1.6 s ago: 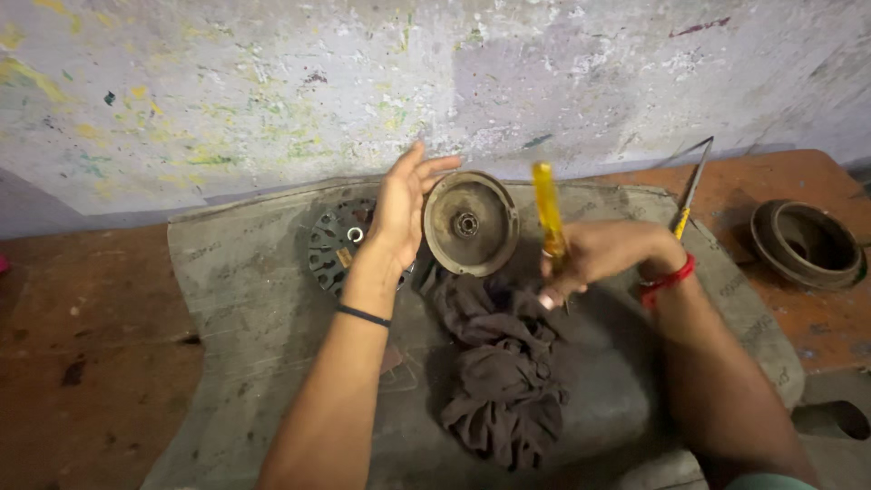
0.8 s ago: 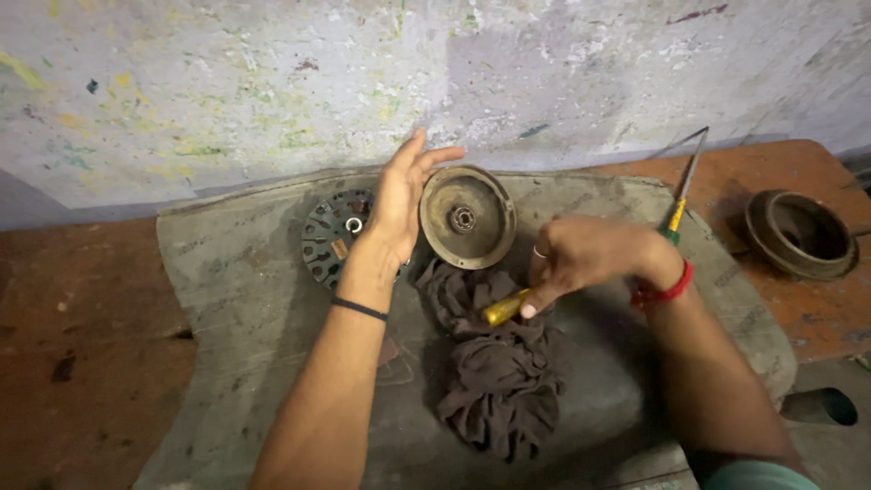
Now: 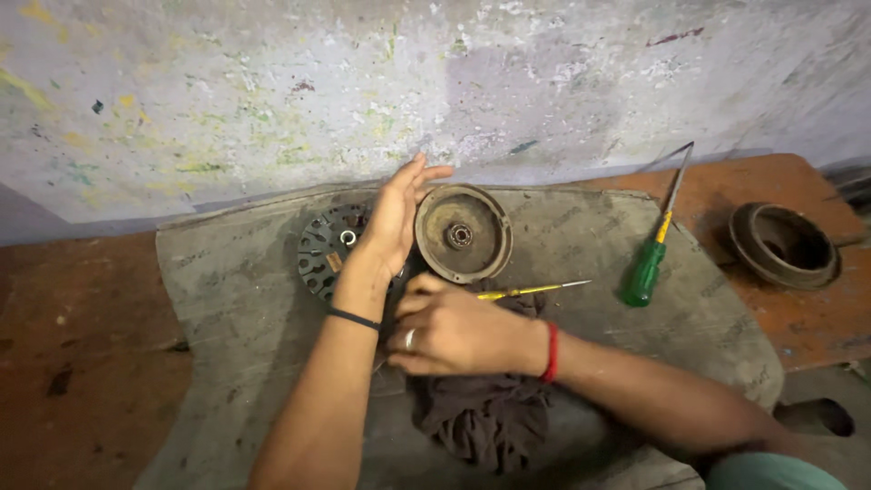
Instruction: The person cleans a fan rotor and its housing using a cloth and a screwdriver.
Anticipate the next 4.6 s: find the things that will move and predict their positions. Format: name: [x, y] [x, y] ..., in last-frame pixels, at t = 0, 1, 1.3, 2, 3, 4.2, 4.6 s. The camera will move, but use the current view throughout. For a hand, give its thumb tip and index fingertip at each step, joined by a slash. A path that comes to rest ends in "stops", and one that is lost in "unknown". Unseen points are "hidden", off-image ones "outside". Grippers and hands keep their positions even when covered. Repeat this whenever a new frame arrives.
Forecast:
round metal fan housing cover: [463, 234] [432, 205] [435, 205] stops
green sandpaper piece: hidden [469, 222] [459, 237] [456, 225] [450, 236] stops
left hand: [419, 156]/[455, 172] [422, 187]/[418, 146] [430, 184]/[428, 149] [442, 179]/[439, 146] stops
right hand: [400, 367]/[400, 353] [499, 219]/[503, 202] [462, 252]/[466, 215] [461, 240]/[448, 216] [444, 246]/[456, 241] [442, 246]/[456, 244] [441, 249]/[447, 242]

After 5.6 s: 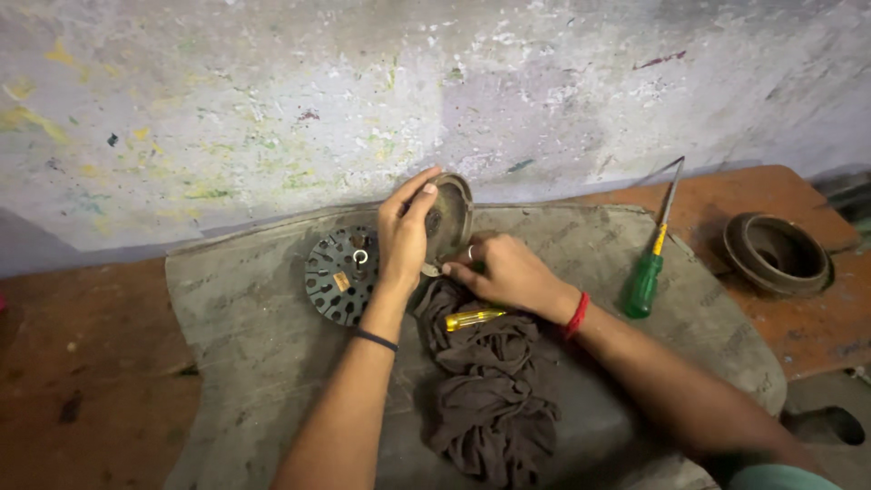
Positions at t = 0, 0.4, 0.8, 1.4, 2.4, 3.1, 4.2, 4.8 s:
right hand: [450, 269]/[465, 267] [448, 269]/[473, 268] [450, 272]/[477, 276] [459, 246]/[469, 240] [462, 241]/[469, 236] [445, 277]/[466, 287] [450, 264]/[467, 266] [439, 269]/[473, 285]

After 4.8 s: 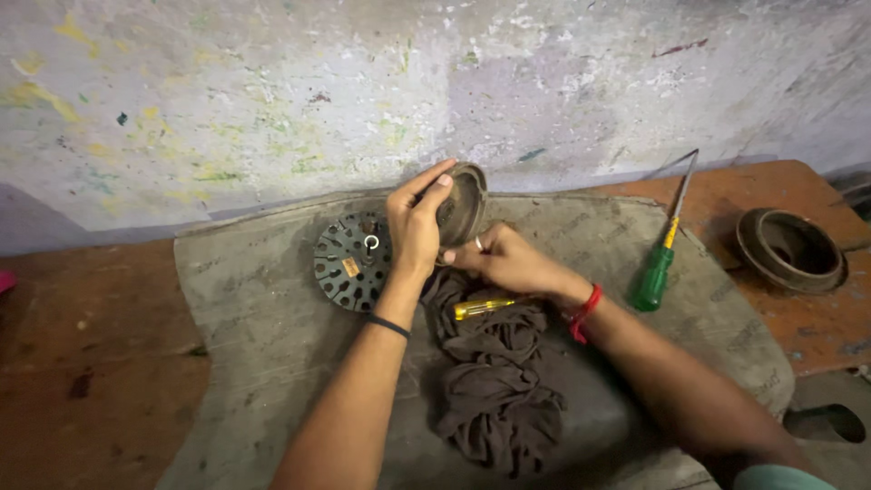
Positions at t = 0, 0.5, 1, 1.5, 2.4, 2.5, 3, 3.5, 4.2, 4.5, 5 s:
round metal fan housing cover: [457, 210] [456, 211] [456, 212] [446, 227] [448, 219] [449, 219] [451, 215] stops
left hand: [444, 181]/[449, 162] [444, 181]/[447, 162] [443, 185]/[446, 164] [452, 180]/[445, 183] [453, 177]/[446, 168] [445, 173]/[438, 163] [445, 181]/[445, 171] [445, 181]/[443, 174] [448, 184]/[446, 174] [451, 184]/[449, 174] [438, 171]/[443, 159]
right hand: [449, 258]/[483, 274] [451, 264]/[473, 275] [454, 261]/[482, 277] [465, 250]/[480, 251] [474, 249]/[460, 226] [473, 244]/[466, 226] [456, 267]/[442, 259] [471, 266]/[459, 241] [453, 270]/[443, 266] [482, 251]/[470, 238] [477, 259]/[478, 253]

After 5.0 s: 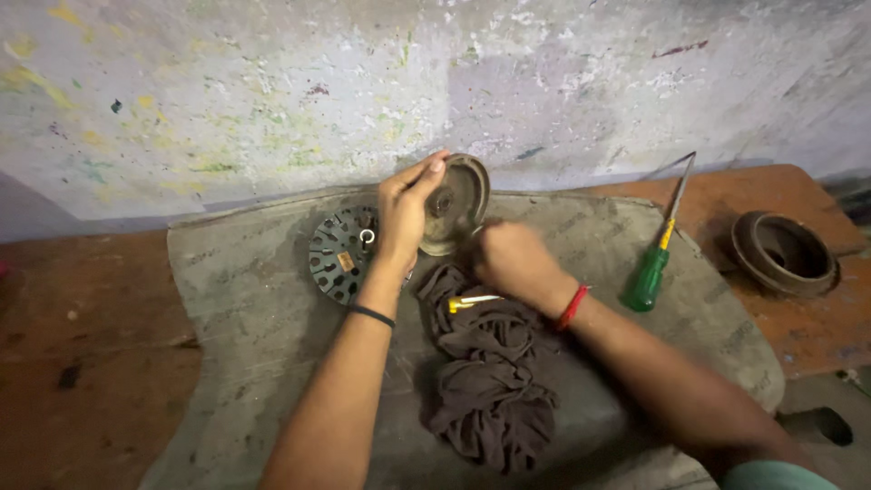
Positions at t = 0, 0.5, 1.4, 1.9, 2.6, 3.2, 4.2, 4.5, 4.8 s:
right hand: [476, 254]/[476, 249] [460, 263]/[451, 253] [451, 257]/[444, 258] [450, 255]/[446, 254] [485, 258]/[490, 254] [447, 251]/[439, 258] [469, 253]/[468, 252] [460, 261]/[461, 263] [500, 239]/[504, 232]

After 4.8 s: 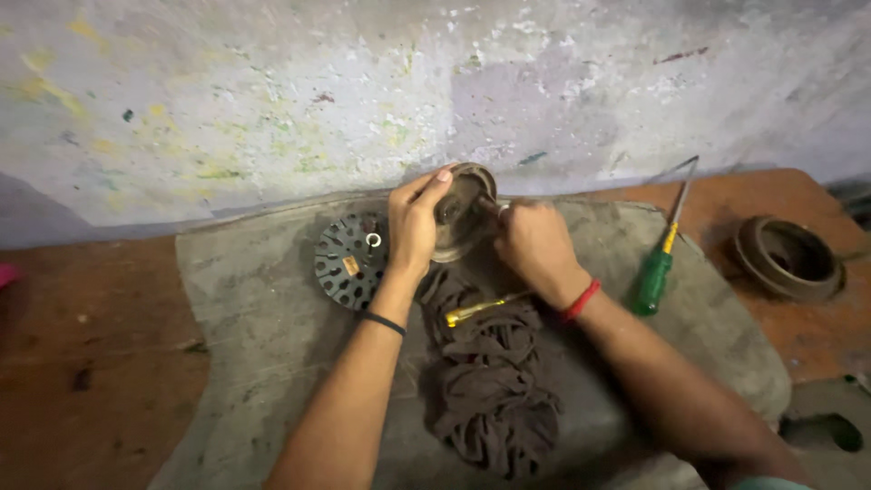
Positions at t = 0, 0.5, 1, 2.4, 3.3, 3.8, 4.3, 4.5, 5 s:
left hand: [444, 176]/[452, 167] [445, 177]/[453, 166] [445, 176]/[455, 166] [432, 175]/[429, 177] [424, 169]/[426, 160] [434, 176]/[443, 165] [440, 181]/[449, 169] stops
right hand: [498, 244]/[502, 237] [492, 252]/[497, 247] [488, 254]/[495, 251] [496, 205]/[487, 193] [482, 240]/[467, 218] [447, 268]/[443, 268] [443, 257]/[448, 264] [483, 248]/[481, 244] [489, 251]/[495, 246]

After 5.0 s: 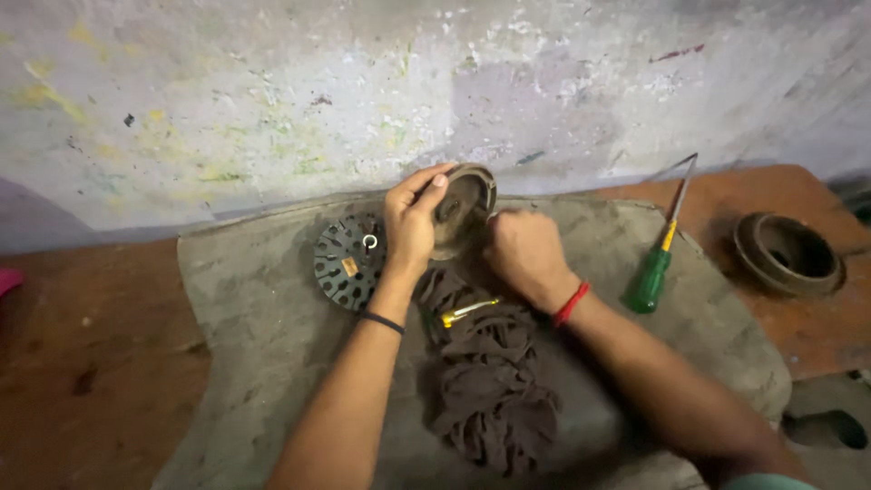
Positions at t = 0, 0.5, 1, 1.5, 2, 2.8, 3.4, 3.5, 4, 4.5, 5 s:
right hand: [491, 249]/[497, 244] [495, 248]/[499, 243] [489, 246]/[494, 242] [479, 257]/[479, 246] [461, 259]/[459, 249] [489, 250]/[498, 245] [454, 261]/[450, 259] [452, 256]/[441, 255] [458, 254]/[454, 252] [474, 257]/[469, 247] [476, 251]/[481, 247]

